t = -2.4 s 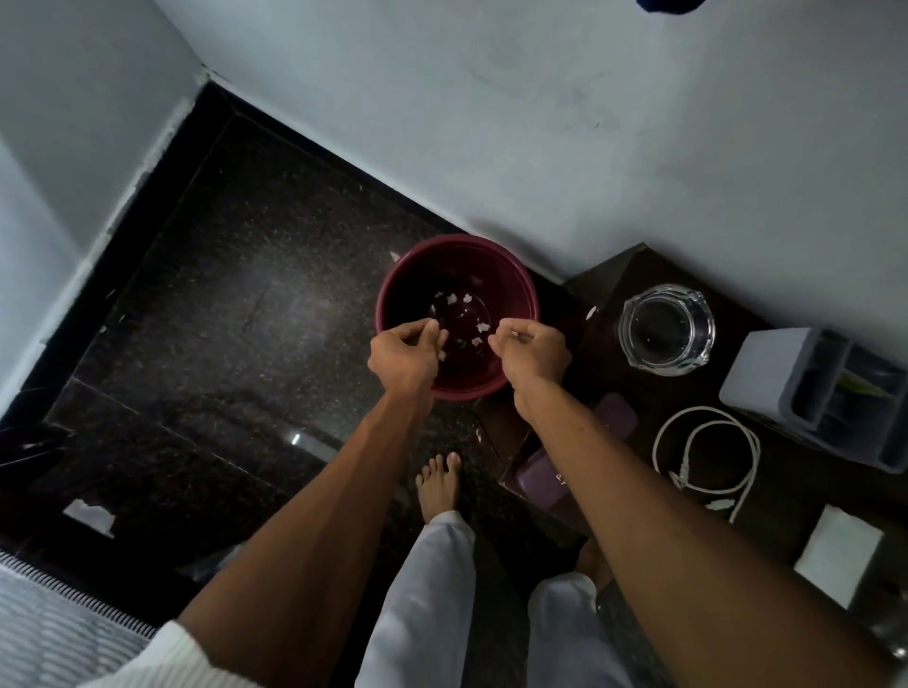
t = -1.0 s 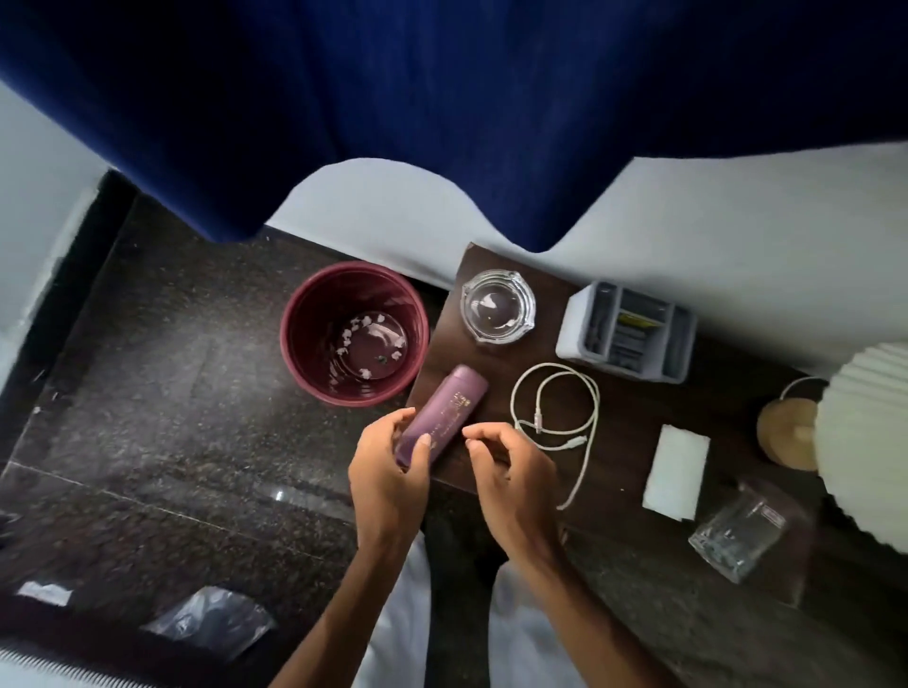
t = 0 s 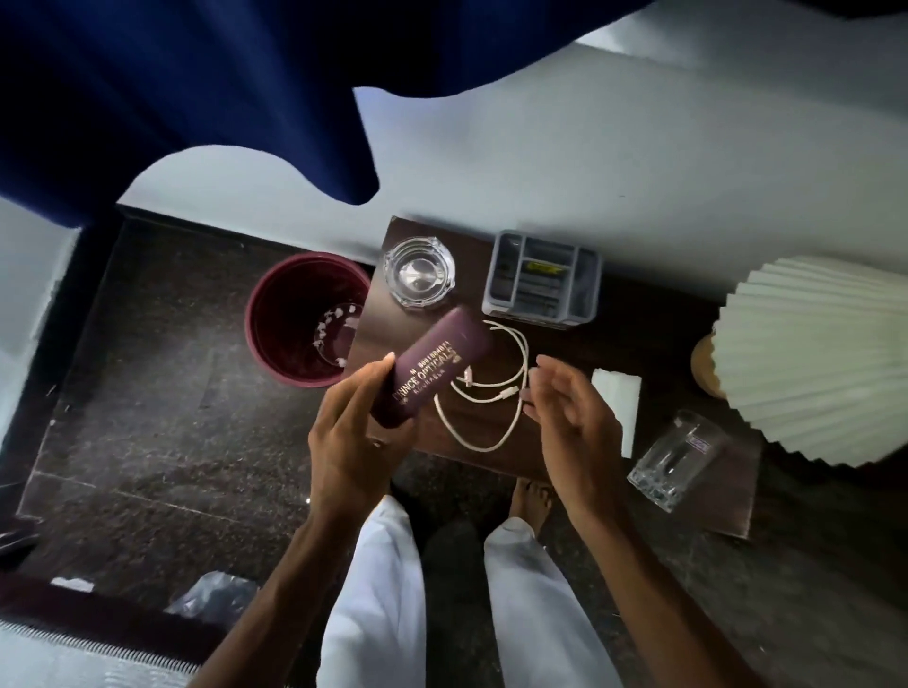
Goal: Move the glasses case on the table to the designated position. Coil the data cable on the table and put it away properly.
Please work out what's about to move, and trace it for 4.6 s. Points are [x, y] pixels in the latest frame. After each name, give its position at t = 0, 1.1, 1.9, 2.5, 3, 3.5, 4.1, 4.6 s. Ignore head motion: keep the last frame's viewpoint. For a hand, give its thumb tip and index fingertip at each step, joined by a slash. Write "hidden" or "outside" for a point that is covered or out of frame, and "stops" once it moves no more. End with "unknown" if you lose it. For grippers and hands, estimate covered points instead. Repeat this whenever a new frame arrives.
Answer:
maroon glasses case: [430, 366] [636, 361] [646, 308] [649, 303] [656, 309] stops
white data cable: [485, 390] [485, 390] [485, 390] [485, 390] [485, 390] [467, 382] [450, 520] hidden
left hand: [411, 421]/[382, 362] [601, 386]/[605, 366] [646, 360]/[644, 337] [640, 363]/[639, 336] [505, 385]/[505, 372] [427, 403]/[440, 394] unknown
right hand: [541, 375]/[538, 360] [668, 371]/[664, 379] [679, 324]/[651, 340] [676, 326]/[642, 334] [609, 364]/[634, 352] [561, 437]/[554, 426] [463, 493]/[472, 437] unknown

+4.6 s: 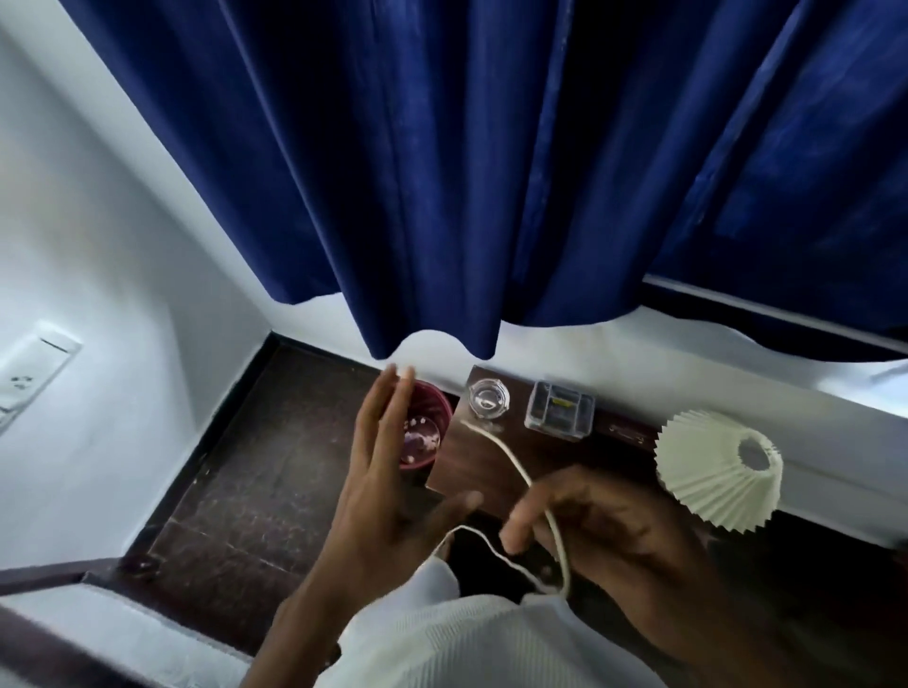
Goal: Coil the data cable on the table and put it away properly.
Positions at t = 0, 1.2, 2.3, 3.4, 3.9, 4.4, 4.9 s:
white data cable: [536, 504] [650, 593] [530, 546] [447, 472] [416, 393] [619, 511] [520, 461]
left hand: [478, 493]/[418, 378] [675, 547]/[714, 501] [528, 543]/[545, 557] [429, 465]/[464, 514] [432, 383]/[456, 371] [605, 496]/[631, 549] [479, 421]/[514, 496]
right hand: [539, 526]/[522, 531] [632, 670]/outside outside/[557, 681] [460, 429]/[499, 401] [460, 551]/[479, 563] [608, 419]/[635, 390] [539, 595]/[516, 584]

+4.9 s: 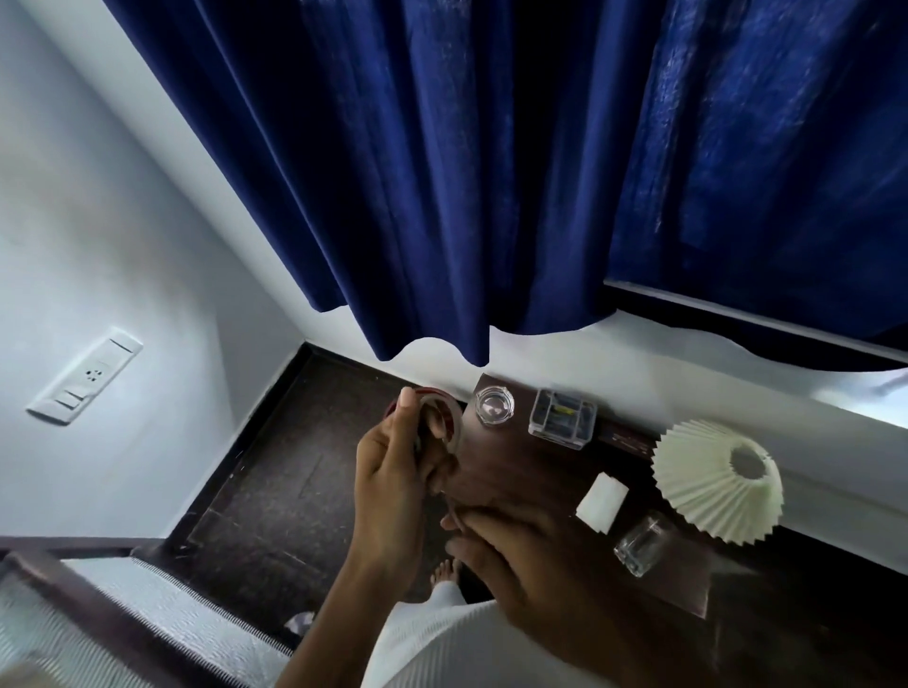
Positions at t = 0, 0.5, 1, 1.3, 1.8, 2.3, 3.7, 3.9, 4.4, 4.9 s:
white data cable: [441, 423] [486, 474] [493, 488] [494, 483] [482, 484] [463, 466] [458, 450] [506, 449] [561, 423] [587, 460]
left hand: [410, 390]/[432, 448] [471, 436]/[456, 501] [496, 457]/[459, 508] [508, 447]/[519, 493] [474, 433]/[476, 488] [453, 442]/[482, 448] [445, 432]/[463, 441] [493, 435]/[504, 453] [555, 410]/[556, 406] [571, 447]/[583, 445]
right hand: [449, 530]/[442, 529] [473, 484]/[495, 467] [459, 515]/[496, 486] [466, 499]/[501, 482] [458, 483]/[467, 466] [465, 464]/[465, 454] [452, 452]/[472, 432] [505, 452]/[521, 436] [579, 449]/[585, 417] [612, 434]/[608, 417]

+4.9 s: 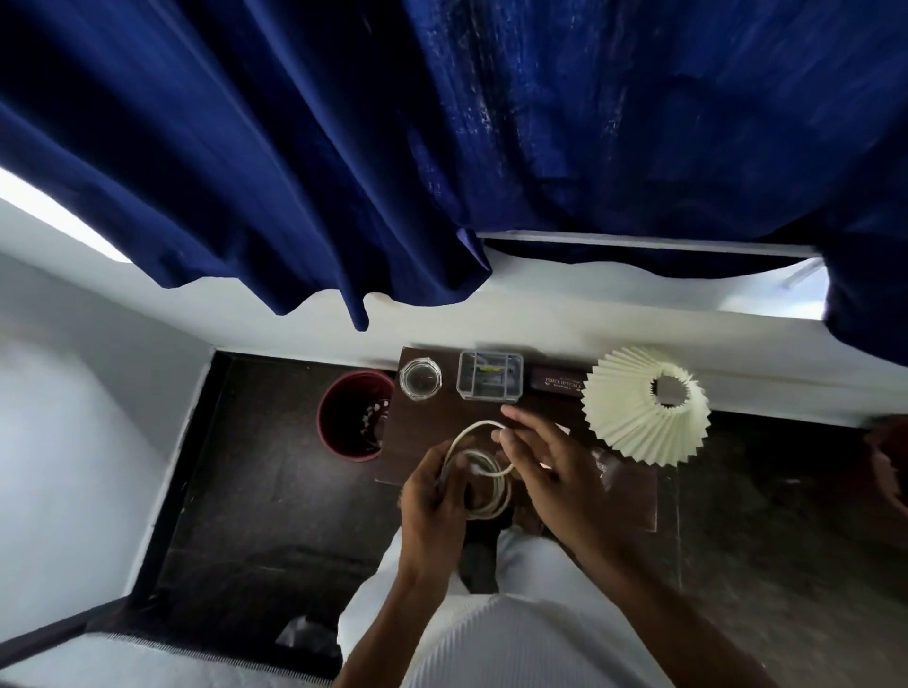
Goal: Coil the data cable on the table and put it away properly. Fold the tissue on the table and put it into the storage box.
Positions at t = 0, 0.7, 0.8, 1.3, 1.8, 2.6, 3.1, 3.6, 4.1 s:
white data cable: [481, 470] [453, 385] [462, 389] [518, 415] [553, 402] [558, 406] [562, 405] [554, 404] [552, 409]
white tissue: [562, 433] [562, 433] [562, 433] [562, 433] [562, 433] [543, 432] [538, 443] [513, 439] [505, 423]
left hand: [462, 457]/[476, 451] [455, 403]/[468, 398] [462, 404]/[474, 400] [511, 417]/[527, 419] [541, 404]/[543, 404] [548, 447]/[529, 428] [537, 448]/[527, 446] [511, 440]/[503, 435] [504, 423]/[497, 418]
right hand: [501, 436]/[497, 412] [467, 422]/[473, 412] [472, 419]/[481, 408] [529, 432]/[537, 426] [568, 419]/[571, 420] [568, 422]/[564, 427] [563, 424]/[565, 431] [558, 423]/[565, 435] [543, 439]/[557, 447]

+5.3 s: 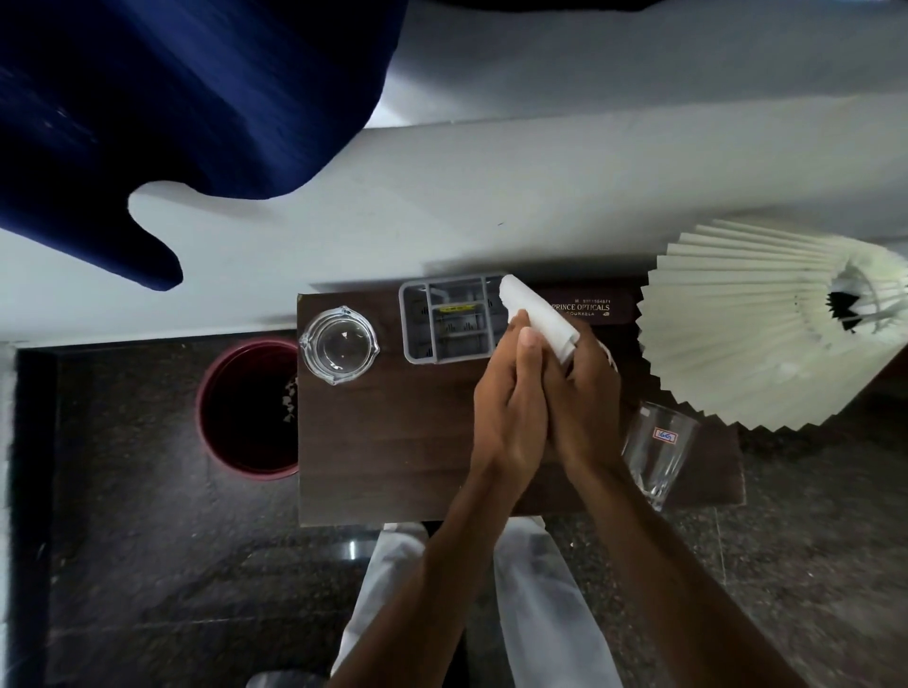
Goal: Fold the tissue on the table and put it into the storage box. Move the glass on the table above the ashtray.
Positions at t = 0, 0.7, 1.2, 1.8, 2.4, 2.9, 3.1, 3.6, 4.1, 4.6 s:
white tissue: [539, 316] [508, 301] stops
clear drinking glass: [658, 451] [658, 451] [658, 451] [653, 453] [623, 463] [499, 442] [421, 404] [338, 324] [345, 330] [345, 334]
left hand: [530, 329]/[534, 319] [491, 308]/[536, 329] [512, 368]/[531, 359] [634, 439]/[626, 427] [615, 457]/[612, 442] [469, 449]/[461, 433] [375, 414]/[378, 393] [279, 335]/[290, 328] [290, 340]/[298, 332] [294, 346]/[300, 340]
right hand: [538, 330]/[541, 315] [509, 308]/[511, 296] [574, 395]/[576, 374] [667, 441]/[688, 432] [623, 461]/[633, 455] [483, 468]/[512, 412] [390, 438]/[423, 371] [303, 367]/[332, 299] [320, 368]/[345, 308] [324, 372]/[345, 310]

